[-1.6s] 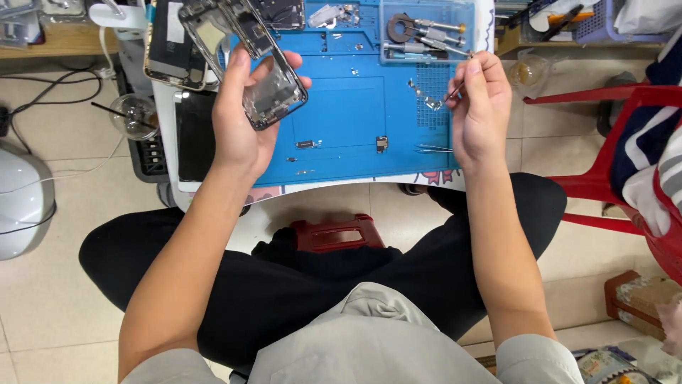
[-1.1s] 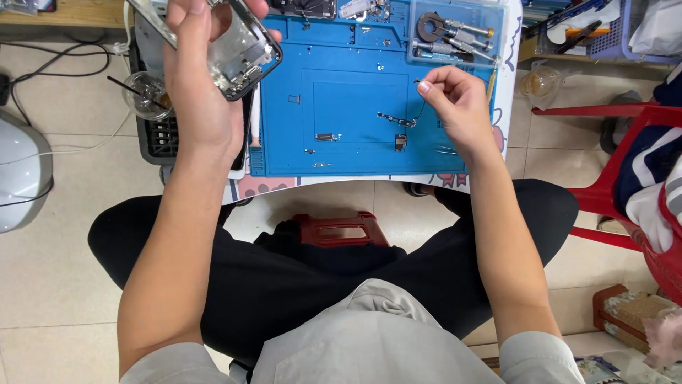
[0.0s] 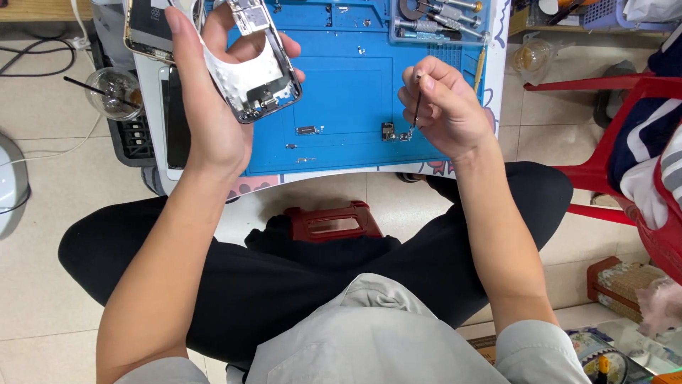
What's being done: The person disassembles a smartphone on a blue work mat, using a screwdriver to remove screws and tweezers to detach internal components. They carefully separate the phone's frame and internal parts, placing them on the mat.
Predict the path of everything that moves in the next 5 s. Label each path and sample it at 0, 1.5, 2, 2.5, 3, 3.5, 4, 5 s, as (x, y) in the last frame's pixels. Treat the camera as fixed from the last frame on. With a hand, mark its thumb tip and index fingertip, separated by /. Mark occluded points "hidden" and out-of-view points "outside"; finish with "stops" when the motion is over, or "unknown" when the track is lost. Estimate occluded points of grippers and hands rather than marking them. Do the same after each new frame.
open smartphone housing with logic board: (247, 55) (193, 56) (308, 40) (366, 81) (360, 92) (357, 94) (376, 88) (397, 96)
thin black flex cable with metal brackets: (407, 133) hidden (264, 84) stops
left hand: (178, 24)/(265, 7) (95, 7)/outside (274, 44)/(336, 28) (348, 77)/(382, 65) (335, 80)/(373, 96) (343, 97)/(356, 99) (380, 124)/(369, 105) (402, 152)/(366, 76)
right hand: (422, 80)/(422, 87) (262, 38)/(263, 39) (361, 102)/(353, 90) (388, 125)/(382, 125) (404, 110)/(400, 113) (387, 119)/(382, 137) (372, 111)/(389, 102) (378, 108)/(386, 116)

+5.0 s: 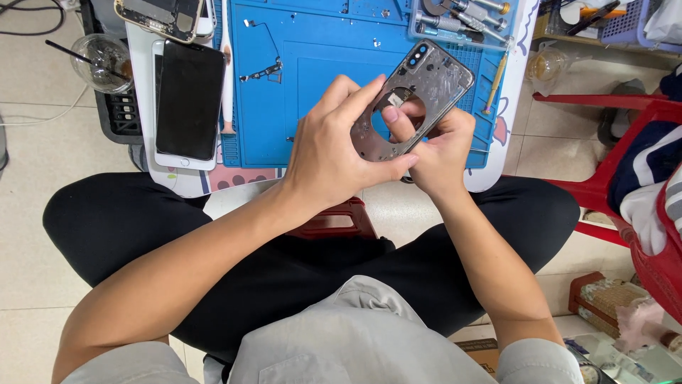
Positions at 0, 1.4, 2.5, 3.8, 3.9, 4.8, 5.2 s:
open smartphone housing with logic board: (413, 99) (415, 99) (373, 116) (364, 115) (365, 115) (370, 126) (356, 114)
left hand: (413, 161)/(382, 74) (398, 145)/(397, 82) (402, 113)/(389, 106) (381, 114)/(375, 107) (381, 113)/(373, 112) (387, 119)/(370, 139) (378, 102)/(369, 130)
right hand: (390, 109)/(398, 119) (391, 122)/(396, 130) (410, 114)/(413, 99) (398, 116)/(412, 88) (397, 119)/(414, 89) (401, 115)/(427, 99) (397, 103)/(408, 92)

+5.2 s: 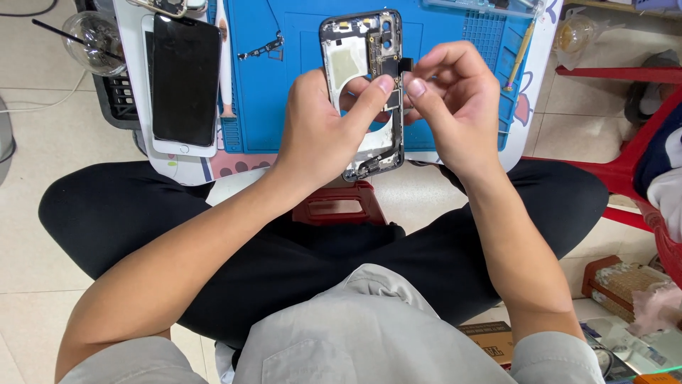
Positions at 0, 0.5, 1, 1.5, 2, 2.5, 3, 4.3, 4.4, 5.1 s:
open smartphone housing with logic board: (363, 94) (352, 94) (330, 87) (327, 84) (326, 84) (330, 91) (319, 96) (324, 98) (323, 97) (315, 97)
left hand: (388, 80)/(378, 112) (359, 51)/(403, 73) (334, 58)/(339, 25) (348, 67)/(328, 22) (333, 60)/(332, 23) (315, 50)/(340, 24) (296, 146)/(327, 31) (287, 111)/(342, 30) (285, 109)/(341, 29) (269, 105)/(338, 23)
right hand: (409, 80)/(422, 68) (399, 108)/(388, 106) (376, 171)/(385, 123) (396, 131)/(395, 145) (416, 126)/(417, 129) (389, 161)/(394, 156) (370, 186)/(382, 175) (373, 190)/(384, 175) (372, 188)/(382, 173) (359, 204)/(387, 129)

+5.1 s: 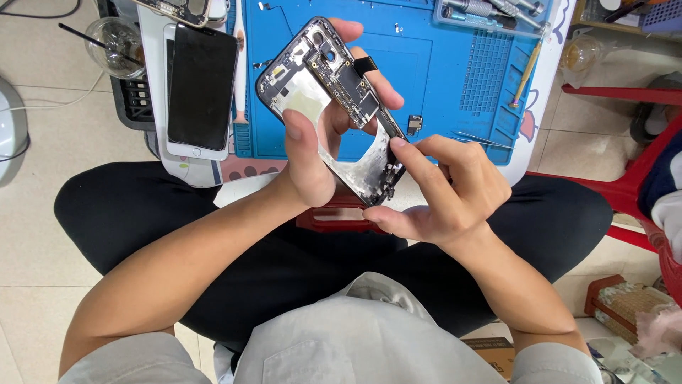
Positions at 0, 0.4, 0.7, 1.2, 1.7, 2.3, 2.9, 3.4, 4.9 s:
open smartphone housing with logic board: (332, 109) (338, 99) (336, 96) (336, 97) (335, 98) (337, 98) (339, 100) (347, 100) (356, 107)
left hand: (294, 117)/(357, 41) (318, 88)/(352, 30) (323, 57)/(348, 30) (324, 51)/(348, 34) (362, 75)/(342, 41) (365, 74)/(345, 43) (340, 59)/(357, 40) (328, 65)/(376, 35) (322, 48)/(407, 51)
right hand: (369, 213)/(398, 142) (370, 206)/(396, 132) (392, 159)/(386, 134) (401, 148)/(386, 145) (382, 159)/(379, 157) (381, 159)/(382, 159) (388, 170)/(380, 170) (386, 167)/(378, 175) (443, 142)/(428, 143)

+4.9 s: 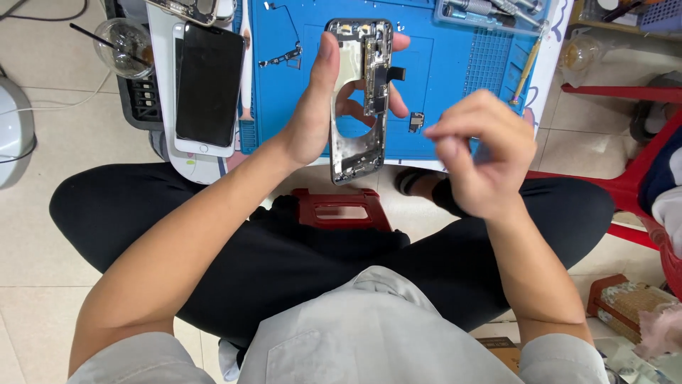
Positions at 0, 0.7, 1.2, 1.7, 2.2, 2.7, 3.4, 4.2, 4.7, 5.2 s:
open smartphone housing with logic board: (359, 99) (409, 86) (385, 72) (383, 80) (383, 71) (387, 65) (387, 64) (370, 64) stops
gray precision screwdriver: (508, 7) (508, 7) (508, 7) (508, 7) outside outside outside (395, 60) (398, 56) (397, 54)
left hand: (327, 40)/(408, 46) (403, 138)/(400, 104) (376, 122)/(363, 106) (337, 84)/(343, 93) (334, 73)/(356, 66) (344, 73)/(366, 50) (347, 70)/(359, 58) stops
right hand: (444, 133)/(429, 135) (411, 125)/(404, 129) (458, 104)/(438, 107) (521, 68)/(510, 69) outside outside outside (383, 56)/(388, 58) (387, 53)/(392, 56) (389, 52)/(392, 54)

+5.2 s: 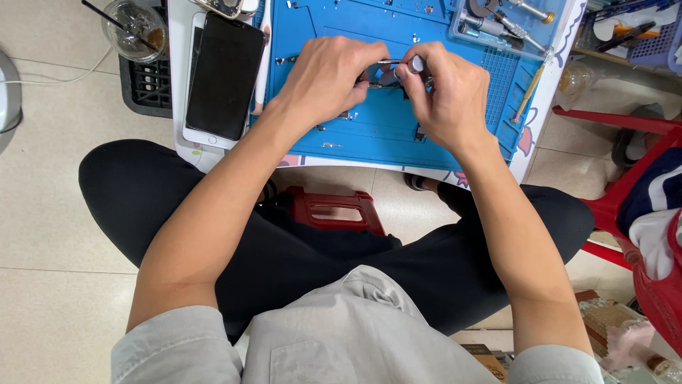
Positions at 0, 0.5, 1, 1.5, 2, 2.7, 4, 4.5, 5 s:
gray precision screwdriver: (415, 66) hidden hidden hidden hidden hidden hidden hidden (424, 85)
left hand: (364, 75)/(373, 69) (359, 76)/(392, 34) (360, 78)/(377, 45) (360, 75)/(374, 58) (359, 73)/(383, 54) (359, 76)/(378, 56) (359, 76)/(379, 56) (365, 78)/(389, 56) (367, 77)/(390, 55)
right hand: (406, 63)/(409, 66) (392, 53)/(380, 52) (403, 59)/(378, 49) (392, 69)/(388, 55) (386, 58)/(389, 52) (403, 60)/(390, 52) (386, 62)/(391, 57) (418, 53)/(410, 53) (447, 55)/(434, 58)

